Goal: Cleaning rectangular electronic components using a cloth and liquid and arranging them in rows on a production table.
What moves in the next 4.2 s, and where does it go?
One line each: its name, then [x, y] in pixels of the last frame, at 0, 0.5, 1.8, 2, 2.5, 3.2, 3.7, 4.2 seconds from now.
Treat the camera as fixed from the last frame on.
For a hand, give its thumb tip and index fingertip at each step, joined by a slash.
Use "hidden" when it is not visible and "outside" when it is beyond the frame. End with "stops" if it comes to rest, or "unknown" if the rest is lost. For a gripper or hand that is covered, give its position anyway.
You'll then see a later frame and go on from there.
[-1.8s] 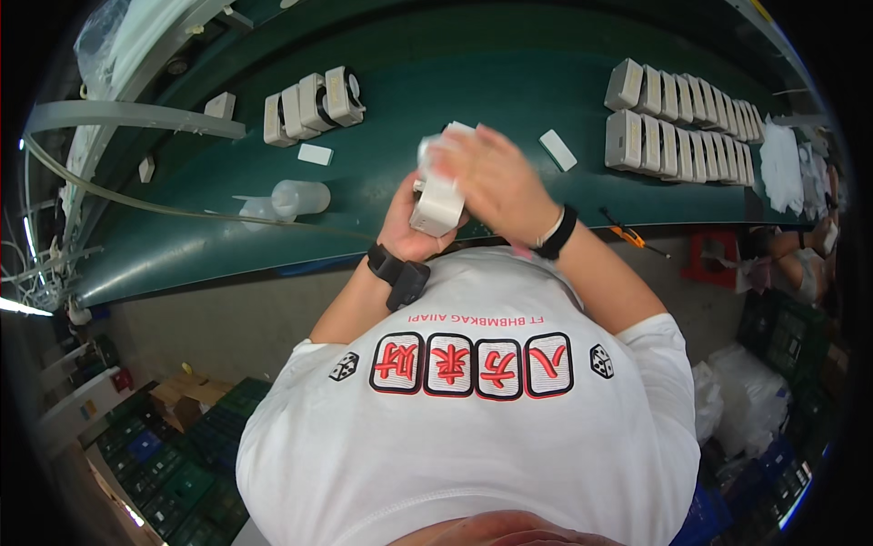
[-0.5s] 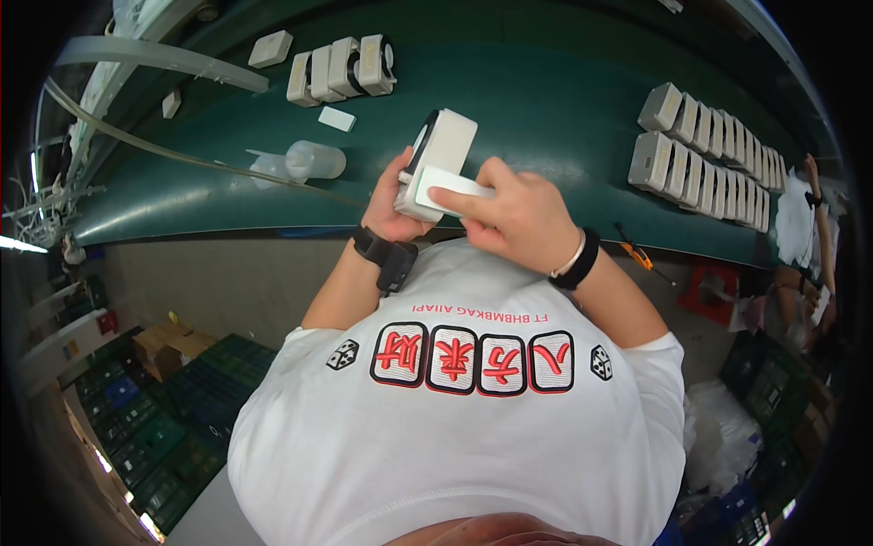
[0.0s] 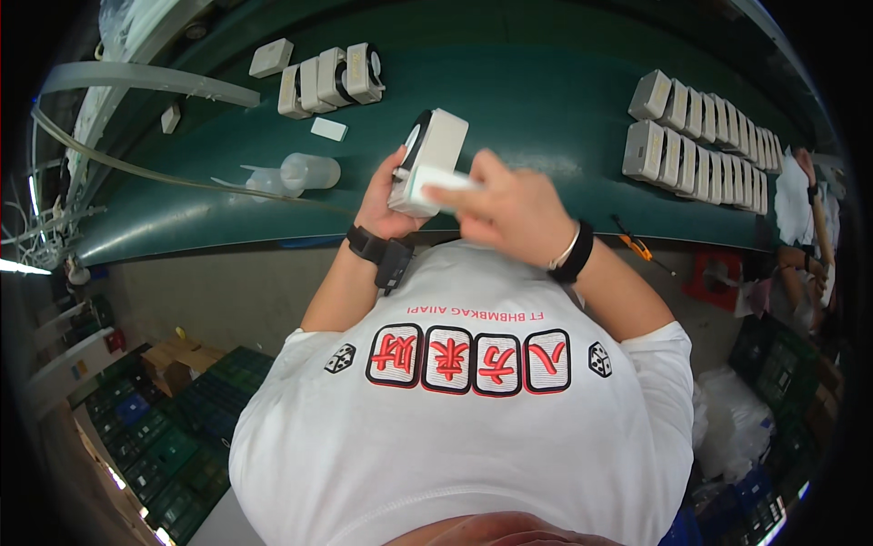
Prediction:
cream rectangular speaker: [430, 154] [398, 228] [409, 153] [404, 149] [404, 162] [387, 233] [376, 302] [441, 303]
white cleaning cloth: hidden [544, 158] [501, 169] [535, 170] stops
white rectangular sponge: [443, 187] [527, 136] stops
orange air blow gun: [636, 246] [636, 246] [636, 246] [636, 246] [636, 246] [553, 244] [553, 278] [568, 273]
left hand: [399, 146]/[438, 150] [362, 206]/[453, 189] [408, 149]/[450, 144] [413, 151]/[451, 142] [413, 166]/[453, 159] [386, 229]/[430, 228] [384, 304]/[357, 289] [432, 299]/[413, 274]
right hand: [481, 199]/[447, 174] [547, 137]/[546, 131] [521, 170]/[510, 158] [543, 183]/[551, 169] [624, 237]/[622, 236] [565, 261]/[582, 248] [567, 289]/[581, 268] [588, 289]/[592, 273]

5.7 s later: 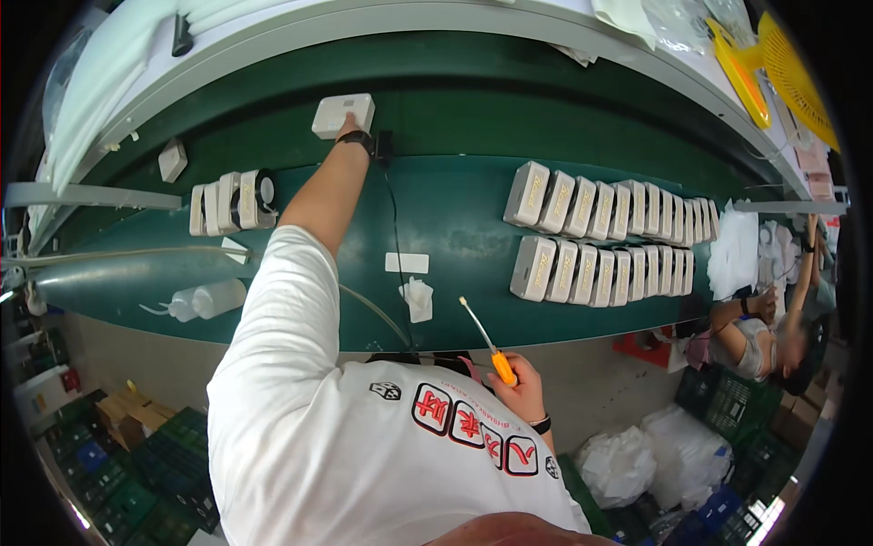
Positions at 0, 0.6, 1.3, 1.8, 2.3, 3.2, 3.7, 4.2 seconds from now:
cream rectangular speaker: [342, 115] [343, 293] [309, 422] [316, 462] [291, 473] [302, 416] [323, 435] [414, 281]
orange air blow gun: [503, 367] [499, 328] [448, 386] [440, 403] [442, 378] [440, 390] [493, 377] [523, 377]
left hand: [348, 110]/[355, 123] [316, 273]/[333, 256] [300, 395]/[291, 376] [310, 424]/[296, 406] [284, 434]/[298, 406] [286, 395]/[297, 380] [298, 376]/[333, 371] [397, 257]/[423, 258]
right hand: [493, 377]/[501, 362] [499, 355]/[498, 333] [457, 415]/[474, 392] [451, 429]/[467, 407] [450, 408]/[465, 388] [445, 414]/[462, 394] [492, 404]/[487, 389] [515, 398]/[513, 384]

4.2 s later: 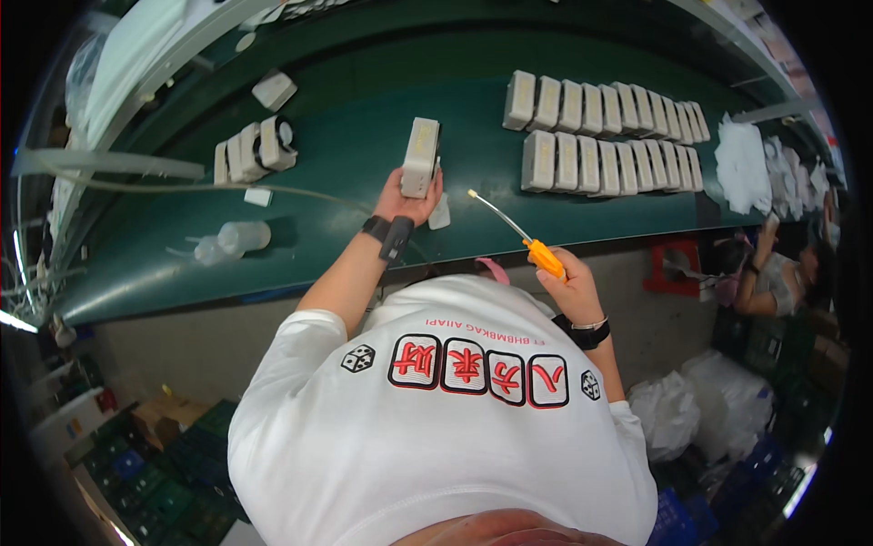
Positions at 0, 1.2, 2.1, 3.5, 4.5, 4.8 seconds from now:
cream rectangular speaker: [420, 157] [495, 101] stops
cream rectangular speaker: [274, 90] [274, 90] [376, 81] [369, 275] [373, 268] [372, 258]
orange air blow gun: [546, 259] [536, 257] [530, 230] [516, 305] [555, 279] [596, 254]
left hand: [407, 165]/[431, 164] [435, 96]/[443, 110] [360, 90]/[364, 95] [361, 287]/[339, 268] [343, 286]/[351, 263] [348, 275]/[352, 254]
right hand: [540, 275]/[535, 263] [530, 278]/[534, 272] [530, 251]/[531, 241] [524, 298]/[538, 280] [551, 280]/[546, 270] [581, 256]/[584, 246]

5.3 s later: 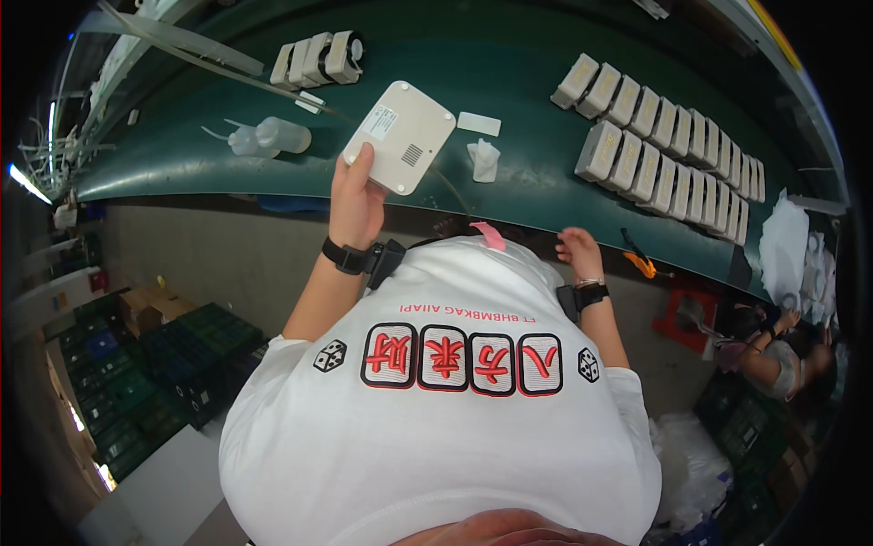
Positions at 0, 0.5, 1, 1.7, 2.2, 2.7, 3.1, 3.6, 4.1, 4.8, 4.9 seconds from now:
cream rectangular speaker: [398, 136] [379, 120] [413, 120] [529, 141] [538, 162] [557, 176] [544, 188] [536, 190] [510, 198] [539, 192] [541, 183]
white cleaning cloth: [483, 160] [482, 159] [374, 189] [533, 211] [595, 173] [561, 239] [612, 153] [602, 146] [547, 183] [561, 173] [521, 205]
left hand: [363, 145]/[373, 131] [338, 130]/[353, 120] [379, 133]/[382, 121] [494, 160]/[487, 142] [534, 196]/[498, 153] [532, 219]/[529, 176] [523, 221]/[520, 172] [518, 221]/[509, 180] [520, 212]/[500, 168] [535, 221]/[514, 177] [535, 219]/[513, 174]
right hand: [566, 237]/[565, 230] [499, 163]/[499, 157] [400, 168]/[401, 154] [541, 205]/[543, 189] [591, 164]/[592, 156] [582, 205]/[590, 199] [599, 146]/[606, 143] [599, 145]/[595, 140] [563, 217]/[563, 207] [569, 191]/[559, 148] [561, 205]/[548, 166]

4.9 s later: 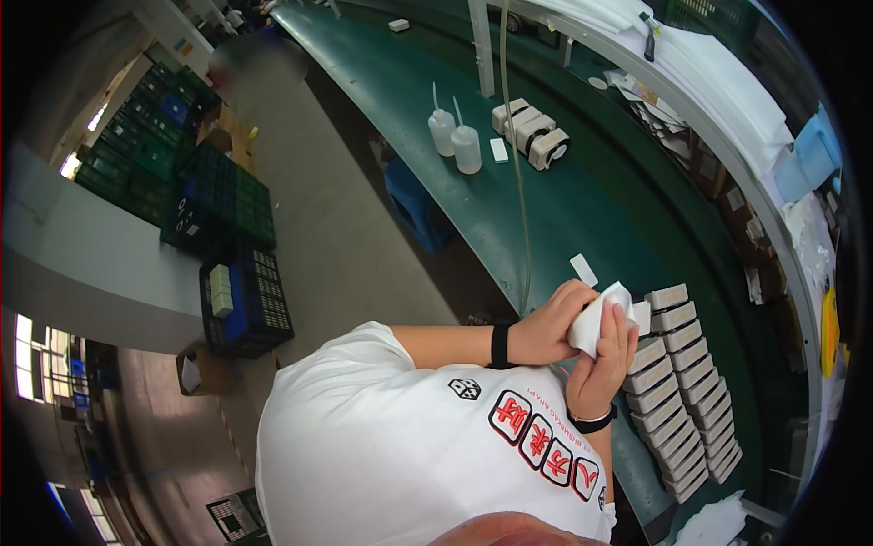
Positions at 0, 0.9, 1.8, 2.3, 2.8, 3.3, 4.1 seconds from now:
cream rectangular speaker: [607, 324] [611, 324] [609, 291] [593, 290] [601, 286] [631, 289] [669, 534]
white cleaning cloth: [599, 315] [655, 332] [634, 328] [663, 308] [555, 328] [608, 366] outside
left hand: [582, 344]/[598, 303] [586, 348]/[605, 303] [584, 280]/[607, 282] [567, 277]/[590, 297] [579, 278]/[594, 291] [614, 292]/[622, 281] [630, 396]/[644, 379]
right hand: [609, 344]/[623, 313] [655, 357]/[657, 342] [625, 345]/[632, 335] [660, 328]/[666, 323] [576, 348]/[576, 333] [637, 349]/[623, 337] [663, 540]/[658, 542]

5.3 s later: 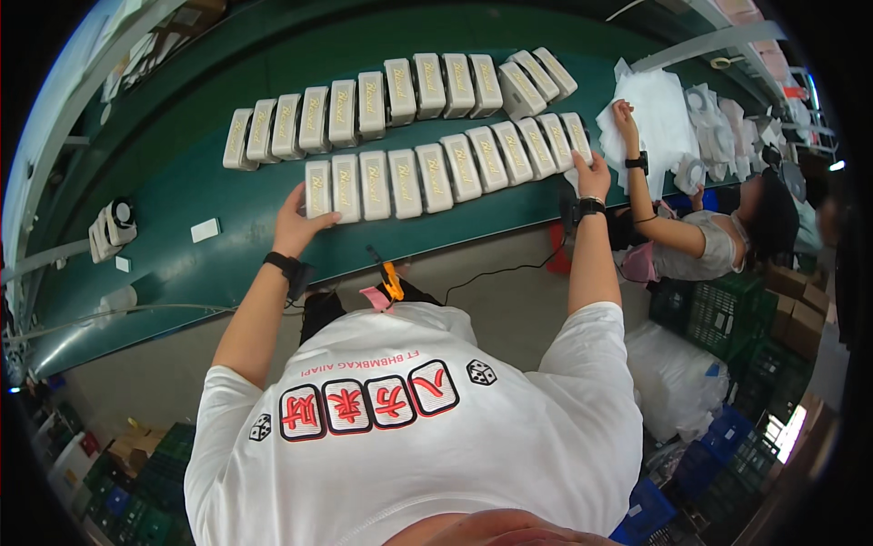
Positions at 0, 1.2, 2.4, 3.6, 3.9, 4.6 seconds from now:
cream rectangular speaker: [262, 131] [262, 131] [259, 122] [339, 111] stops
cream rectangular speaker: [239, 139] [239, 139] [239, 139] [312, 118] [305, 121] [305, 121]
cream rectangular speaker: [577, 139] [600, 145] stops
white cleaning cloth: [572, 179] hidden hidden [549, 107] [529, 252] hidden
row of ten cream speakers: [436, 177] [458, 177] stops
row of eight cream speakers: [386, 100] [384, 96] [386, 93] [450, 98] [461, 89] [461, 89]
bunch of three cream speakers: [536, 79] [539, 81] [572, 77] [580, 75] stops
left hand: [334, 214]/[311, 183] [374, 150]/[367, 95] [324, 150]/[303, 87] [313, 133]/[300, 127] [306, 200]/[298, 191] [183, 194]/[172, 195]
right hand: [572, 153]/[583, 149] [532, 113]/[549, 92] [547, 76]/[572, 81] [535, 107]/[546, 96] [521, 228]/[520, 224] [404, 283]/[413, 271]

